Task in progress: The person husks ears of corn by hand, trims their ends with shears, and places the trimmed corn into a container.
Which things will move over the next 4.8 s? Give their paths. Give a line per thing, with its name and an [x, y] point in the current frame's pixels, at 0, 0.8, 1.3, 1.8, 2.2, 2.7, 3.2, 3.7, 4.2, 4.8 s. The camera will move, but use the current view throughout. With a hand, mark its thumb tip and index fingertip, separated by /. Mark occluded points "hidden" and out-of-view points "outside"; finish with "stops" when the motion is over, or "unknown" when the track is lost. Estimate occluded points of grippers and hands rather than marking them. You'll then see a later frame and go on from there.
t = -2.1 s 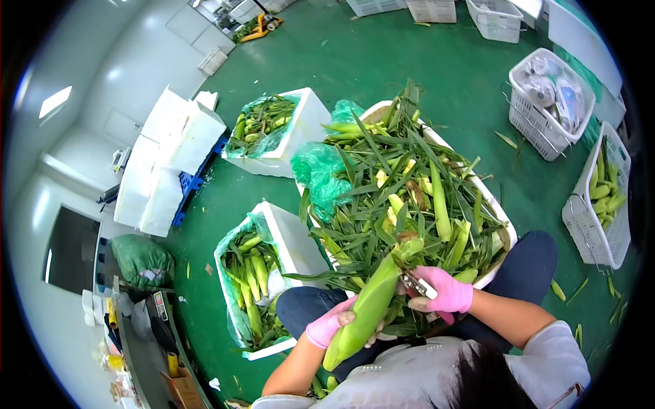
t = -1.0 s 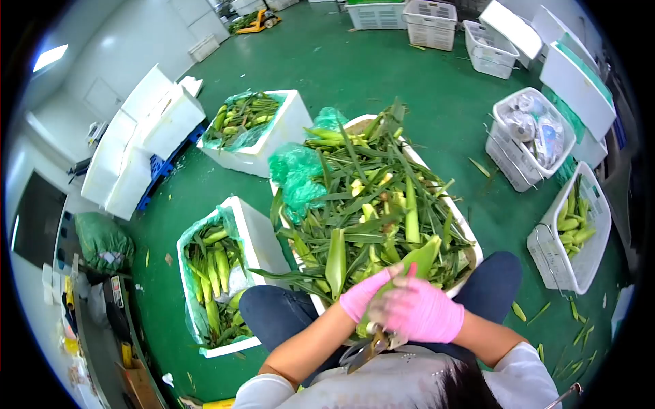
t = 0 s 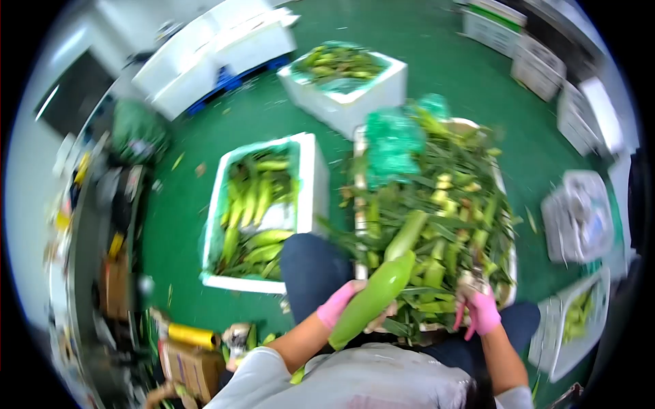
pruning shears with pink handles: [473, 288] [396, 317] [408, 302] [456, 268] [467, 273] [524, 233] [447, 290] [453, 283] [459, 291] [441, 293]
green ear of corn: hidden [222, 239] [238, 244] [413, 229] [440, 255] [451, 241] [408, 242] [400, 235] [416, 251] [413, 274]
left hand: [367, 283]/[395, 294] [228, 249]/[223, 244] [237, 246]/[249, 249] [388, 260]/[386, 217] [423, 281]/[422, 241] [454, 267]/[445, 241] [443, 259]/[415, 212] [389, 229]/[404, 222] [402, 242]/[417, 238] [443, 297]/[430, 246]
right hand: [463, 291]/[461, 287] [372, 314]/[367, 304] [394, 306]/[390, 292] [438, 287]/[451, 242] [463, 284]/[461, 274] [507, 244]/[513, 220] [434, 311]/[427, 285] [437, 299]/[439, 288] [443, 307]/[447, 289] [429, 308]/[459, 276]

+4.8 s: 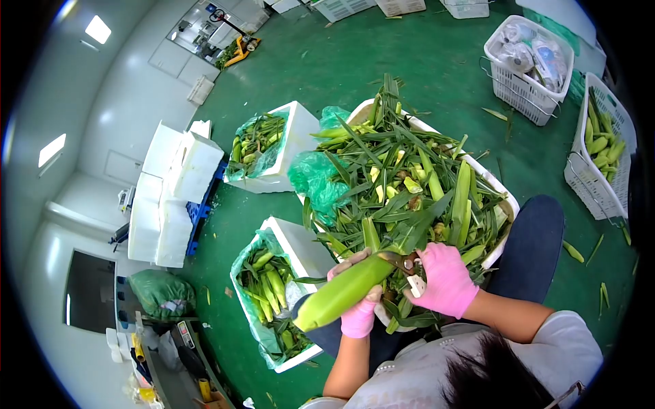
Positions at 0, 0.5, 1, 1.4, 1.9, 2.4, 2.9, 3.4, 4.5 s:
pruning shears with pink handles: [411, 276] [433, 280] [416, 268] [399, 316] [407, 308] [416, 298] [425, 287] [429, 260] [435, 279]
green ear of corn: [345, 290] [343, 269] [297, 314] outside hidden hidden hidden hidden hidden
green ear of corn: [276, 286] [276, 286] [276, 286] [276, 286] [276, 286] [301, 271] [364, 227] [390, 250] [351, 221]
left hand: [386, 291]/[351, 258] [327, 282]/[335, 257] [288, 322]/[302, 297] outside unknown
right hand: [409, 295]/[419, 250] [426, 307]/[427, 273] [406, 277]/[401, 265] [394, 331]/[387, 324] unknown

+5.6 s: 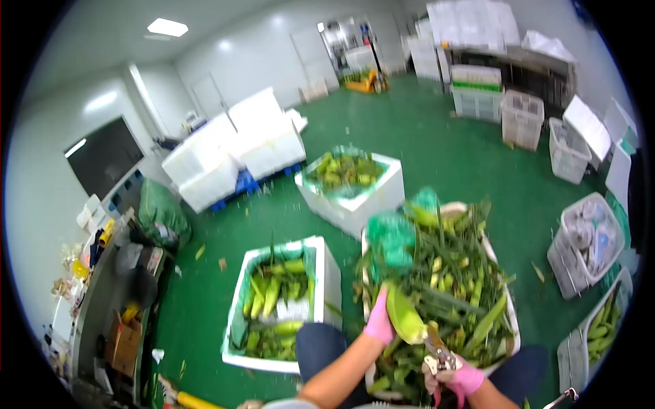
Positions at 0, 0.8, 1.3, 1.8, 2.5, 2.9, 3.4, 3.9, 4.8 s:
pruning shears with pink handles: [442, 360] [428, 356] [403, 357] [407, 357] [449, 309] [498, 296] [445, 347] [442, 361] [450, 368]
green ear of corn: [404, 315] outside hidden hidden hidden hidden hidden hidden hidden
green ear of corn: [271, 296] [271, 296] [272, 292] [270, 312] [398, 338] [371, 320] [411, 330] [403, 324] [404, 338]
left hand: [383, 286]/[400, 289] outside [275, 303]/[265, 298] [269, 316]/[274, 319] [393, 320]/[401, 315] [378, 311]/[375, 301] [417, 344]/[420, 312] [429, 343]/[424, 308] [417, 362]/[428, 332]
right hand: [437, 379]/[429, 369] [437, 351]/[415, 357] [402, 360]/[390, 366] [411, 360]/[396, 367] [438, 326]/[443, 313] [485, 302]/[496, 280] [429, 359]/[448, 330] [429, 378]/[430, 362] [438, 393]/[437, 375]

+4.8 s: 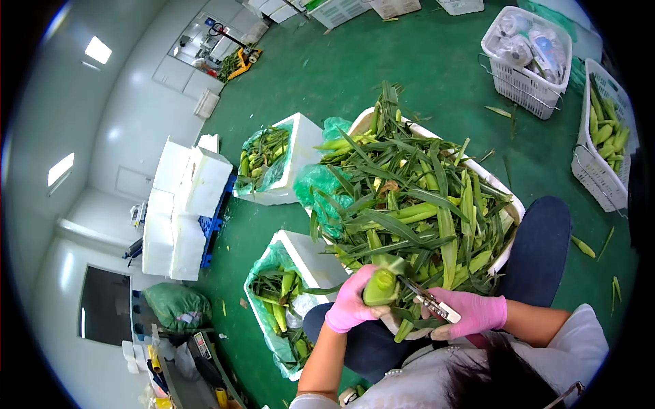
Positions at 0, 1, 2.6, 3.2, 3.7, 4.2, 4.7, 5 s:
pruning shears with pink handles: [434, 304] [412, 280] hidden [396, 262] [429, 273] [418, 294] [398, 277] [397, 305]
green ear of corn: [381, 285] [357, 282] hidden hidden hidden hidden hidden hidden
green ear of corn: hidden hidden hidden [370, 255] [375, 278] [339, 260] [364, 265] [374, 273]
left hand: [392, 315]/[390, 274] [332, 279]/[349, 263] unknown
right hand: [431, 340]/[426, 315] [406, 287]/[412, 249] unknown

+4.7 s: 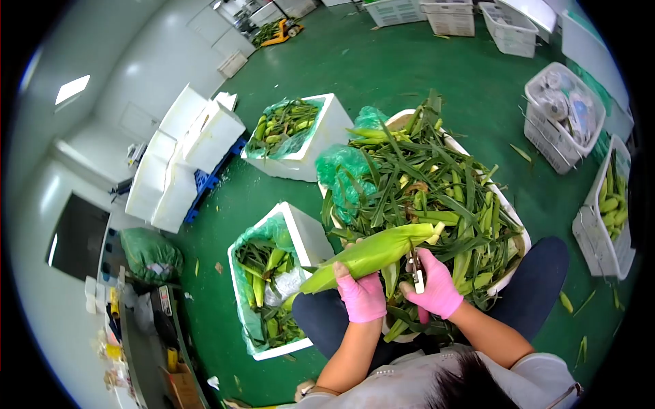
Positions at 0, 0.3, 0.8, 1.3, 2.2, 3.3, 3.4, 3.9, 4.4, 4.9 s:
pruning shears with pink handles: [417, 273] [419, 299] [407, 259] [401, 322] [389, 293] [470, 291] [453, 306] [447, 291] [449, 316] [448, 322]
green ear of corn: [368, 257] [358, 274] [301, 379] hidden hidden hidden hidden hidden hidden hidden
green ear of corn: [274, 260] [274, 260] [274, 260] [274, 260] [261, 266] [432, 256] [417, 271] [416, 282] [390, 290] [395, 302]
left hand: [335, 264]/[347, 247] [321, 259]/[351, 245] [293, 380]/[311, 364] [277, 315]/[276, 313] [274, 288]/[247, 270] [412, 267]/[414, 237] [417, 273]/[419, 258] [411, 307]/[396, 272] [390, 309]/[382, 255] [384, 316]/[388, 255]
right hand: [404, 286]/[414, 256] [423, 317]/[413, 315] [416, 250]/[397, 255] [375, 320]/[376, 311] [382, 319]/[375, 281] [448, 314]/[451, 277] [437, 329]/[445, 288] [434, 314]/[444, 272] [447, 346]/[432, 325] [447, 351]/[427, 314]

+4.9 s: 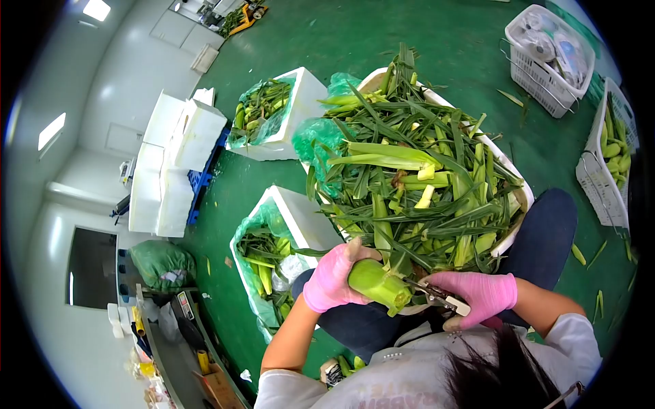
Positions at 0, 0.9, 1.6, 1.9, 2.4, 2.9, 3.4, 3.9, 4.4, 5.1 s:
pruning shears with pink handles: [444, 299] [418, 301] [405, 276] [416, 274] [450, 273] [452, 247] [441, 245] [449, 248] [466, 285] [463, 281]
green ear of corn: [379, 284] [313, 383] hidden hidden hidden hidden hidden hidden hidden hidden
green ear of corn: [265, 277] [265, 277] [264, 272] [262, 261] [334, 262] [403, 258] [397, 243] [391, 250] [396, 273] [364, 228]
left hand: [376, 297]/[359, 236] [334, 385]/[317, 386] [273, 277]/[266, 280] [269, 269]/[273, 269] [296, 254]/[328, 239] [420, 262]/[395, 214] [417, 265]/[380, 219] [387, 269]/[384, 229] [396, 298]/[408, 251] [360, 239]/[341, 205]
right hand: [445, 332]/[421, 290] [416, 319]/[403, 293] [388, 298]/[390, 272] [404, 297]/[403, 270] [442, 308]/[433, 261] [446, 273]/[457, 224] [433, 269]/[440, 239] [447, 275]/[442, 241] [464, 323]/[456, 299] [455, 314]/[441, 275]

